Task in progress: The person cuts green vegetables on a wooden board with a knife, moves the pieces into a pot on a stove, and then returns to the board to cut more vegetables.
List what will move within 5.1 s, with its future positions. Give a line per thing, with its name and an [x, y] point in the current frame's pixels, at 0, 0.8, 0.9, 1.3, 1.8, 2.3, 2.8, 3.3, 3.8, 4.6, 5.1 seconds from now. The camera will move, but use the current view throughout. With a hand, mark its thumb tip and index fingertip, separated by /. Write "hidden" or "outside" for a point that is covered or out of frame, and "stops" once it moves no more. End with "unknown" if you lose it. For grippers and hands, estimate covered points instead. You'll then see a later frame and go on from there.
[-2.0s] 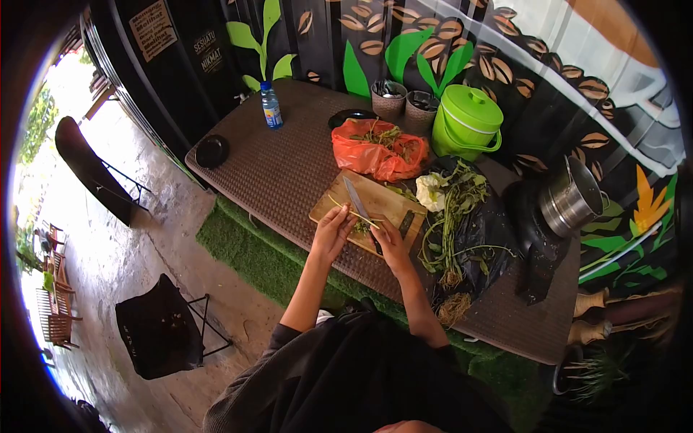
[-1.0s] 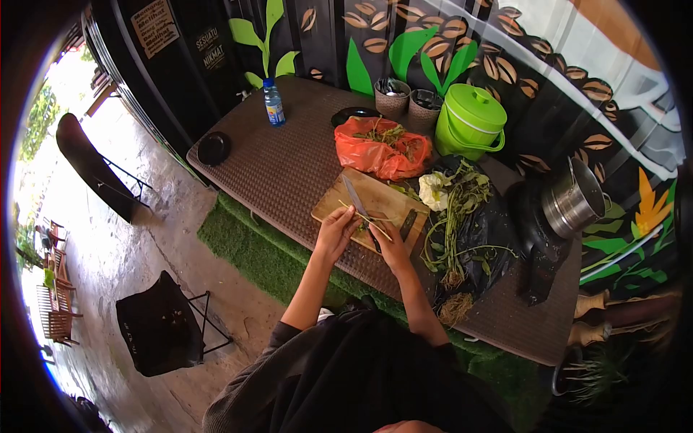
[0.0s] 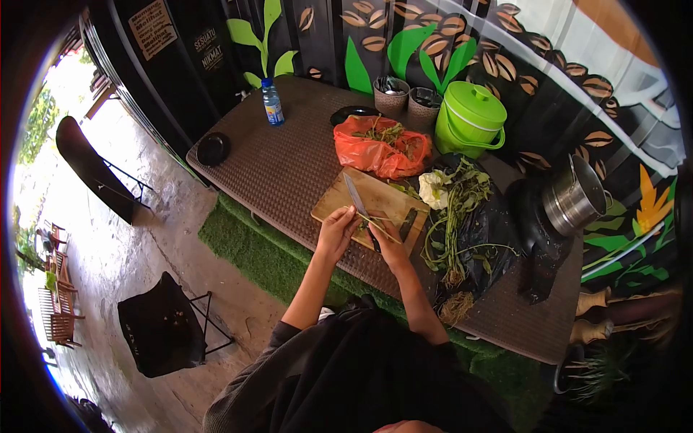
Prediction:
kitchen knife with black handle: [360, 205] [359, 203] [358, 203] [354, 204] [355, 205] [359, 208] [366, 193] [371, 205] [401, 219] [396, 223] [397, 226]
thin green vegetable stem: [372, 222] [373, 219] [372, 219] [371, 220] [371, 222] [377, 222] [350, 202] [337, 223] [350, 225] [358, 215] [366, 218]
left hand: [348, 205]/[353, 207] [344, 205]/[350, 204] [344, 205]/[349, 204] [345, 208]/[350, 207] [347, 212]/[355, 211] [355, 218]/[360, 213] [321, 194]/[323, 190] [317, 205]/[315, 199] [340, 221]/[342, 215] [353, 205]/[354, 199] [365, 213]/[366, 213]
right hand: [371, 219]/[365, 213] [371, 218]/[366, 211] [370, 218]/[364, 211] [367, 218]/[360, 211] [367, 221]/[362, 214] [372, 222]/[368, 216] [374, 195]/[371, 200] [377, 207]/[374, 214] [407, 223]/[398, 231] [402, 231]/[397, 237] [402, 235]/[398, 240]

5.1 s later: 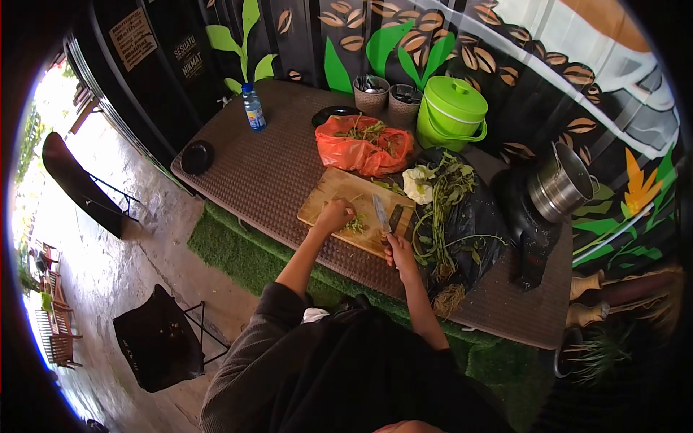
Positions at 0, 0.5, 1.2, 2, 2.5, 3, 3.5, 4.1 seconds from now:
kitchen knife with black handle: [383, 223] [388, 223] [388, 222] [353, 238] [358, 231] [356, 234] [352, 234] [352, 230]
thin green vegetable stem: [352, 218] [356, 213] [358, 211] [331, 202] [334, 216] [341, 220] [337, 221] [335, 222]
left hand: [351, 213]/[352, 212] [359, 206]/[360, 204] [365, 209]/[365, 207] [326, 198]/[325, 193] [334, 221]/[332, 216] [340, 228]/[342, 221] stops
right hand: [389, 231]/[385, 237] [393, 231]/[385, 238] [392, 230]/[385, 237] [358, 244]/[358, 249] [359, 240]/[367, 246] [358, 244]/[366, 240] [352, 243]/[360, 230] [350, 242]/[359, 235]

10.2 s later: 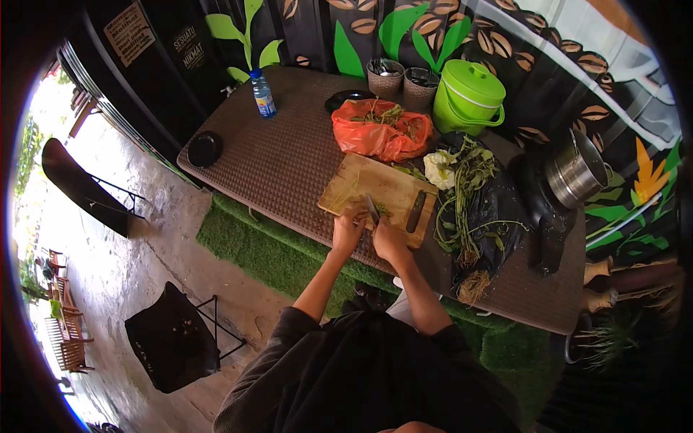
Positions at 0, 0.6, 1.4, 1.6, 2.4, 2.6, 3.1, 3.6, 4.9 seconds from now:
kitchen knife with black handle: [375, 212] [368, 212] [376, 213] [375, 216] [372, 221] [386, 217] [388, 215] [386, 213] [380, 217]
thin green vegetable stem: [361, 209] [358, 208] [362, 208] [361, 199] [362, 190] [363, 207] stops
left hand: [364, 215]/[364, 207] [362, 212]/[359, 206] [363, 212]/[362, 207] [363, 199]/[363, 194] [361, 188]/[360, 184] [362, 207]/[362, 204] [372, 212]/[370, 207] stops

